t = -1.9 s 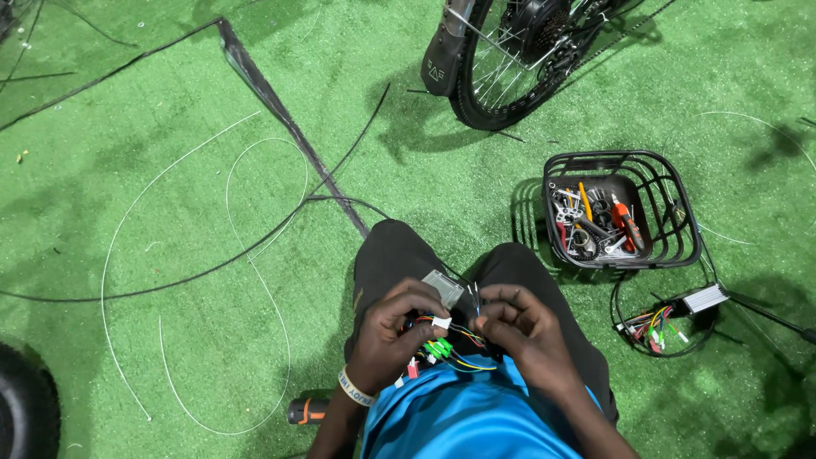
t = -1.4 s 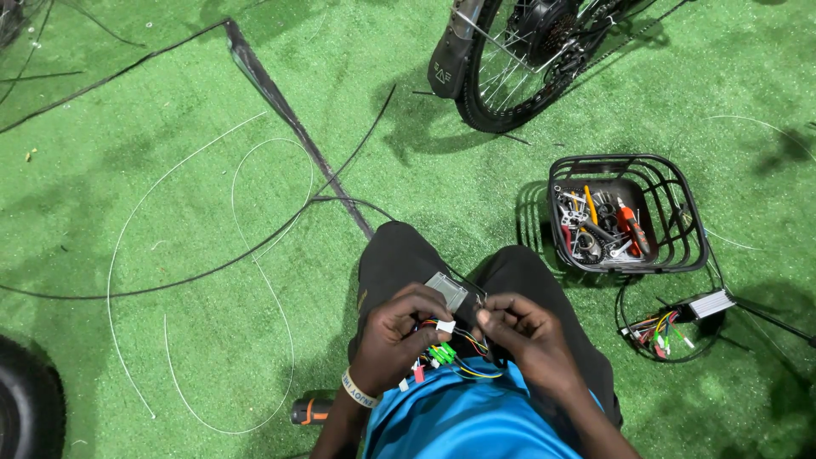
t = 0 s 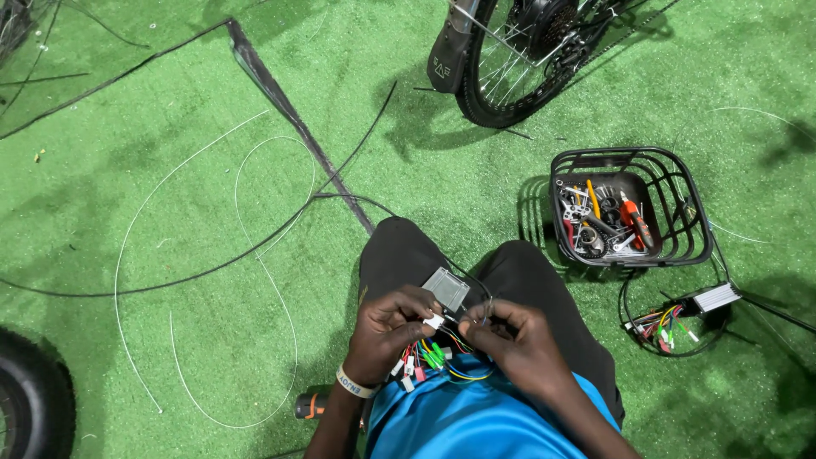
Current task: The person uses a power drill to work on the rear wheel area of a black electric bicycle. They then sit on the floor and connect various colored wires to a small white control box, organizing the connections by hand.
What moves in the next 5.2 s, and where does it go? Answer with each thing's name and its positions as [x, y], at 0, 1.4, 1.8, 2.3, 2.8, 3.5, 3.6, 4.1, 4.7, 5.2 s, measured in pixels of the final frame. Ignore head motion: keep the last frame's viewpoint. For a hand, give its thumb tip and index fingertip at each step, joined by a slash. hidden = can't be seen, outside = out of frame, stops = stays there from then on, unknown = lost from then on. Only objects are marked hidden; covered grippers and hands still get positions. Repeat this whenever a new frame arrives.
left hand: [432, 332]/[424, 320] [444, 340]/[443, 329] [452, 345]/[450, 341] [449, 338]/[448, 329] [445, 330]/[443, 317] [442, 331]/[440, 316] [442, 333]/[440, 319] [443, 336]/[438, 326] [446, 337]/[444, 326] [443, 340]/[438, 314]
right hand: [467, 333]/[463, 330] [478, 336]/[467, 340] [476, 340]/[470, 348] [474, 336]/[464, 339] [488, 320]/[475, 315] [490, 323]/[489, 303] [490, 323]/[493, 299] [482, 327]/[473, 315] [474, 330]/[467, 323] [481, 341]/[479, 348]

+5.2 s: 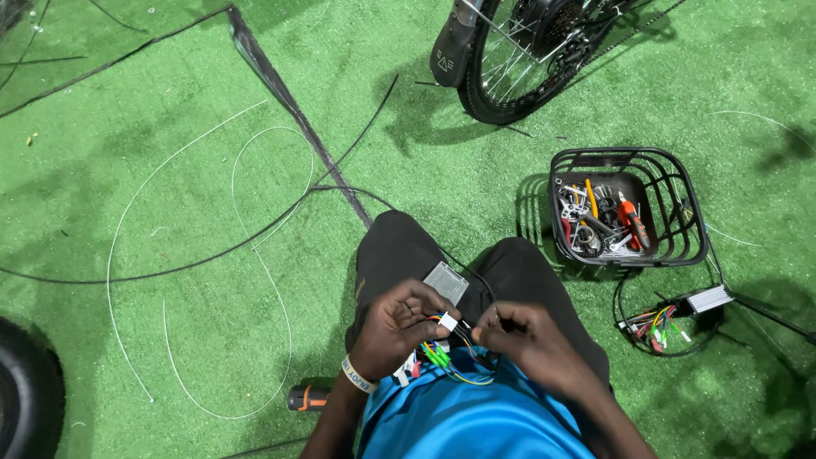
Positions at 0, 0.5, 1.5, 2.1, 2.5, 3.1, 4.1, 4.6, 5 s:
silver control box with colored wires: [445, 289] [446, 290] [446, 289] [443, 288] [446, 289] [444, 289] [442, 291] [445, 310] [449, 309]
left hand: [443, 336]/[438, 311] [444, 340]/[436, 316] [448, 341]/[442, 321] [451, 343]/[450, 325] [453, 347]/[455, 328] [452, 342]/[461, 327] [455, 350]/[471, 345] [452, 296]/[464, 287] [451, 290]/[461, 282]
right hand: [481, 339]/[478, 345] [473, 345]/[476, 356] [476, 345]/[475, 351] [482, 350]/[479, 353] [483, 353]/[478, 356] [484, 346]/[481, 350] [486, 351]/[485, 354] [505, 301]/[502, 279] [489, 311]/[478, 301]

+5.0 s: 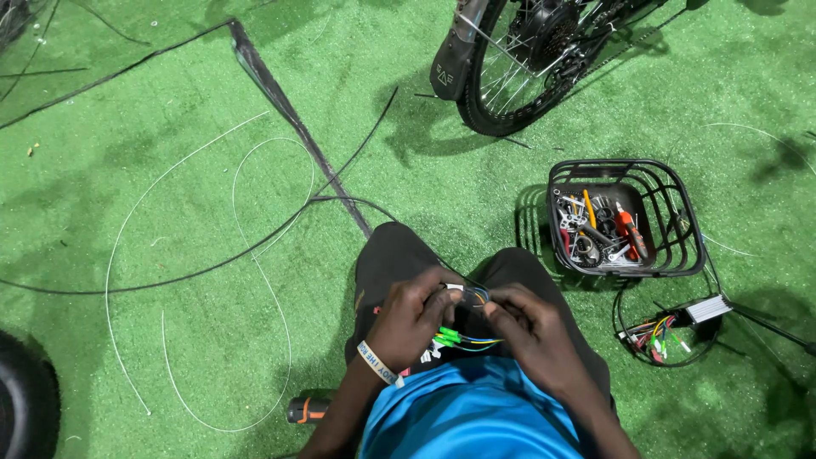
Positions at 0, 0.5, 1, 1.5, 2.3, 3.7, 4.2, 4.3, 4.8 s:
silver control box with colored wires: [449, 315] [444, 332] [444, 339] [441, 335] [445, 336] [447, 349] stops
black electrical cable: [446, 265] [375, 213] [379, 213] [380, 211] [390, 211] [464, 281] [466, 286] stops
left hand: [451, 295]/[461, 288] [450, 295]/[458, 304] [454, 301]/[460, 317] [448, 297]/[455, 315] [447, 298]/[452, 318] [463, 310]/[467, 328] [464, 306]/[470, 327] [464, 306]/[466, 329] [470, 322]/[475, 333]
right hand: [488, 317]/[478, 306] [490, 320]/[493, 280] [468, 324]/[461, 308] [482, 319]/[477, 306] [493, 311]/[491, 300] [495, 326]/[493, 323] [492, 326]/[496, 323] [494, 329]/[496, 325] [497, 334]/[500, 335]

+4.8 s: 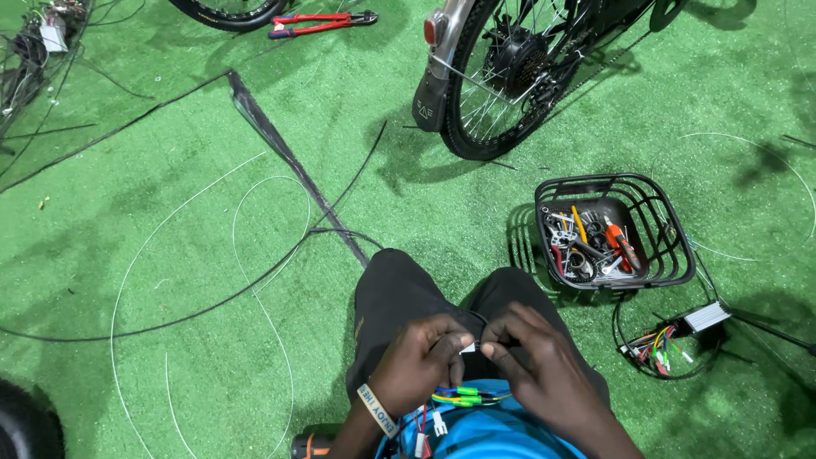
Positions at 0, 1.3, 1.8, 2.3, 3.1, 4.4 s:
silver control box with colored wires: [444, 370] [427, 339] [427, 336] [439, 359] [422, 320] [401, 317]
black electrical cable: [459, 307] [455, 301] [456, 299] [455, 303] [466, 304] [462, 213]
left hand: [463, 342]/[470, 353] [463, 360]/[469, 364] [463, 362]/[467, 369] [447, 333]/[460, 334] [419, 302]/[416, 252] [339, 263]/[359, 262]
right hand: [490, 353]/[493, 353] [486, 357]/[487, 352] [482, 366]/[480, 361] [493, 342]/[494, 313] [481, 281]/[478, 255] [476, 241]/[487, 206]

